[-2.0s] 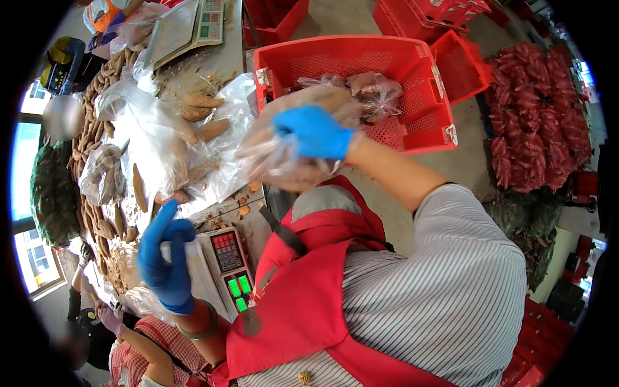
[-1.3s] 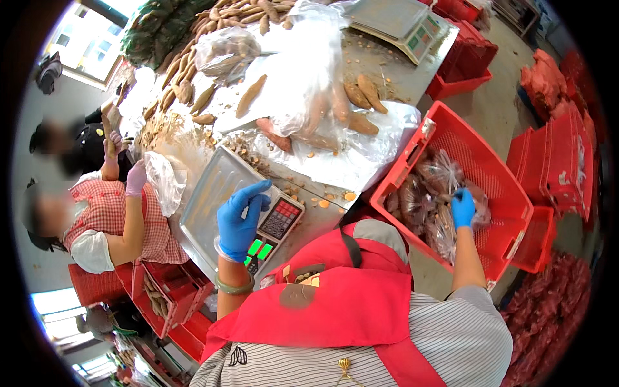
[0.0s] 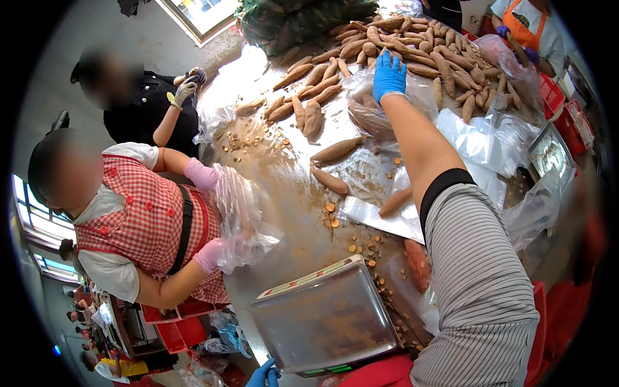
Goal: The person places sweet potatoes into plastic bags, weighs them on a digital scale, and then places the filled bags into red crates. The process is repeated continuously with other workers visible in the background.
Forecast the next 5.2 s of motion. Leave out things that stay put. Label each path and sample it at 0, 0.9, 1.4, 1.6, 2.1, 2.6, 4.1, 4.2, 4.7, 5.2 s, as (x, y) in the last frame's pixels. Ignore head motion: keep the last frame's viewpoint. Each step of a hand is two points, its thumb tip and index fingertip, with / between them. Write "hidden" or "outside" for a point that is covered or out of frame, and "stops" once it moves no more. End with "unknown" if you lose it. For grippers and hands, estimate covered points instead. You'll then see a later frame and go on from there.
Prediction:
clear bag of sweet potatoes: (387, 106) (435, 203) outside (317, 379) (296, 384) (301, 382) outside outside outside outside
left hand: (270, 371)/(268, 362) (310, 375)/(302, 357) (313, 373)/(326, 357) (295, 353)/(302, 339) (247, 374)/(235, 360) (247, 379)/(229, 364) outside outside outside outside/(233, 384)
right hand: (379, 68)/(380, 58) (404, 26)/(409, 21) outside outside (288, 369)/(272, 343) (406, 345)/(401, 314) (410, 378)/outside outside (431, 350)/(423, 346) outside

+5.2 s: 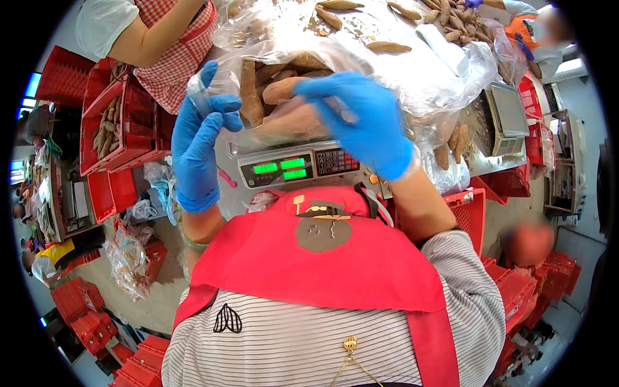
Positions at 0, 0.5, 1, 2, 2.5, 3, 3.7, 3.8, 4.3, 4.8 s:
clear bag of sweet potatoes: (288, 97) (264, 92) (238, 114) (298, 101) (295, 102) (301, 98) (274, 110) (271, 115) (291, 115) (300, 95)
slender sweet potato: hidden hidden hidden (344, 71) (436, 63) (421, 68) hidden hidden hidden hidden
left hand: (217, 114)/(212, 74) (224, 127)/(213, 82) (258, 117)/(250, 71) (237, 104)/(237, 83) (231, 115)/(232, 98) (232, 115)/(232, 97) (230, 94)/(248, 69) (239, 90)/(256, 64) (333, 92)/(336, 81) (274, 64)/(275, 67)
right hand: (323, 100)/(315, 83) (271, 46)/(271, 39) (289, 61)/(292, 57) (367, 63)/(369, 51) (468, 96)/(456, 89) (462, 80)/(452, 71) (374, 43)/(357, 47) (372, 46)/(354, 49) (333, 66)/(322, 40) (350, 118)/(353, 131)

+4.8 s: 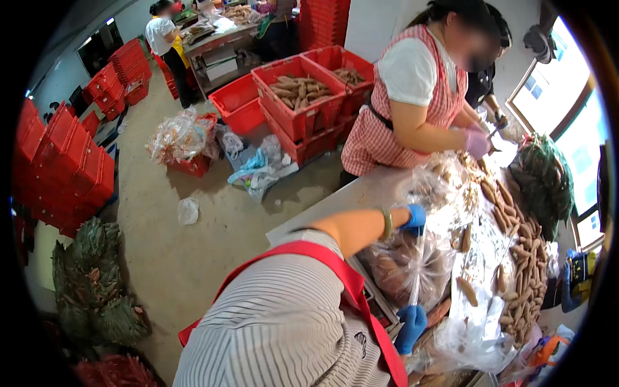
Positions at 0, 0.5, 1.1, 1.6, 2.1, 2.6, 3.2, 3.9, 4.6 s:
clear bag of sweet potatoes: (411, 266) (402, 269) (414, 274) (412, 276) (404, 267) (411, 266) (414, 290) outside outside
left hand: (420, 231)/(417, 232) (408, 262)/(414, 267) (433, 217)/(435, 223) (432, 253)/(448, 248) (431, 244)/(436, 243) (414, 215)/(419, 218) (476, 252)/(467, 256) (403, 379)/(414, 385) (404, 331)/(413, 334)
right hand: (413, 308)/(405, 315) (415, 314)/(409, 318) (407, 319)/(404, 326) (450, 284)/(459, 269) (431, 282)/(434, 272) (398, 308)/(398, 307) (427, 266)/(431, 265) outside outside

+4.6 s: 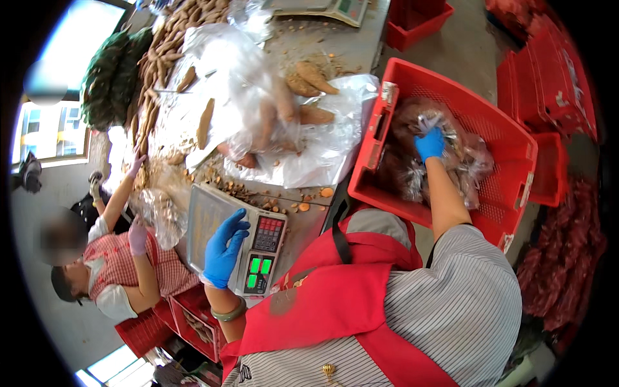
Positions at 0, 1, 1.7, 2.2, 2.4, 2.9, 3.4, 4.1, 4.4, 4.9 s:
loose clear plastic bag with sweet potatoes: (251, 97) (251, 97) (211, 111) (150, 229) (161, 260) (202, 255) (196, 272) (175, 294) (199, 278) (209, 268)
brown sweet potato: hidden hidden hidden hidden hidden hidden hidden (234, 152) (234, 152) (255, 127)
left hand: (240, 234)/(240, 214) (242, 144)/(219, 141) (159, 169)/(164, 163) (117, 278)/(111, 268) (129, 295)/(120, 284) (165, 296)/(157, 279) (167, 330)/(161, 294) (160, 348)/(143, 320) (168, 333)/(155, 321) (169, 336)/(156, 324)
right hand: (420, 134)/(431, 124) (235, 58)/(258, 27) (256, 5)/(247, 0) (116, 136)/(109, 134) (158, 182)/(151, 176) (237, 168)/(232, 158) (210, 272)/(203, 271) (208, 238)/(203, 231) (191, 250)/(182, 246) (265, 135)/(265, 119)

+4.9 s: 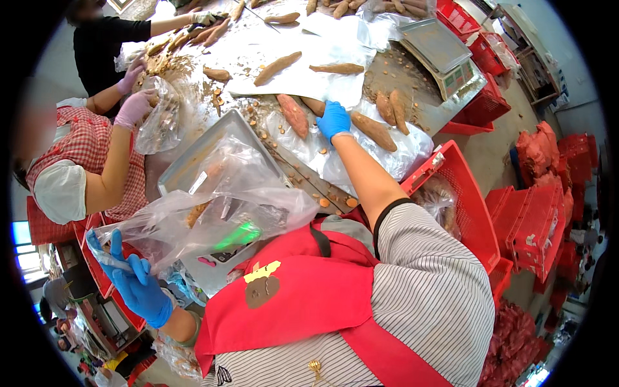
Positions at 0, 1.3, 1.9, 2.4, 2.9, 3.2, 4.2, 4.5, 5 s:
loose clear plastic bag with sweet potatoes: (213, 208) (190, 203) (201, 186) (202, 188) (202, 195) (188, 206) (183, 206) (193, 180) (221, 194)
slender sweet potato: (338, 69) (338, 69) (329, 71) (264, 64) (303, 38) (279, 8) (172, 190) hidden hidden
long tapered sweet potato: (278, 68) (278, 68) (278, 68) (262, 77) (293, 51) (260, 37) (185, 190) hidden hidden
brown sweet potato: (315, 105) (200, 203) hidden hidden hidden hidden (204, 203) stops
left hand: (113, 269)/(95, 240) (125, 259)/(101, 239) (137, 212)/(111, 198) (132, 208)/(108, 196) (138, 243)/(116, 220) (133, 254)/(113, 222) (119, 277)/(113, 237) (137, 268)/(153, 229) (159, 264)/(189, 246)
right hand: (318, 118)/(327, 106) (217, 165)/(205, 166) (343, 70)/(341, 68) (280, 70)/(281, 68) (305, 60)/(304, 60) (279, 81)/(262, 50) (201, 167)/(186, 162) (218, 84)/(212, 84) (219, 77)/(212, 71)

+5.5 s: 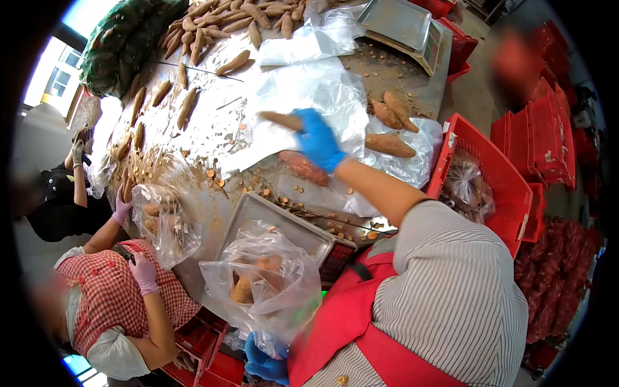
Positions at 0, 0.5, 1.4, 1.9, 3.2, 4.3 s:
loose clear plastic bag with sweet potatoes: (263, 281) (267, 284) (265, 349) (271, 358) (259, 288) (266, 372)
small sweet potato: (282, 120) (390, 113) (314, 273) hidden hidden hidden
large thick sweet potato: (390, 145) (390, 145) (286, 311) (235, 291) hidden hidden
plump sweet potato: (386, 114) (386, 114) hidden hidden (367, 119) (276, 317)
left hand: (245, 363)/(255, 330) (285, 357)/(276, 323) outside/(211, 380) outside (254, 382)/(226, 364) outside
right hand: (299, 130)/(295, 111) (392, 125)/(402, 112) (352, 295)/(305, 282) (252, 275)/(216, 274) (376, 134)/(381, 119) (327, 326)/(271, 302)

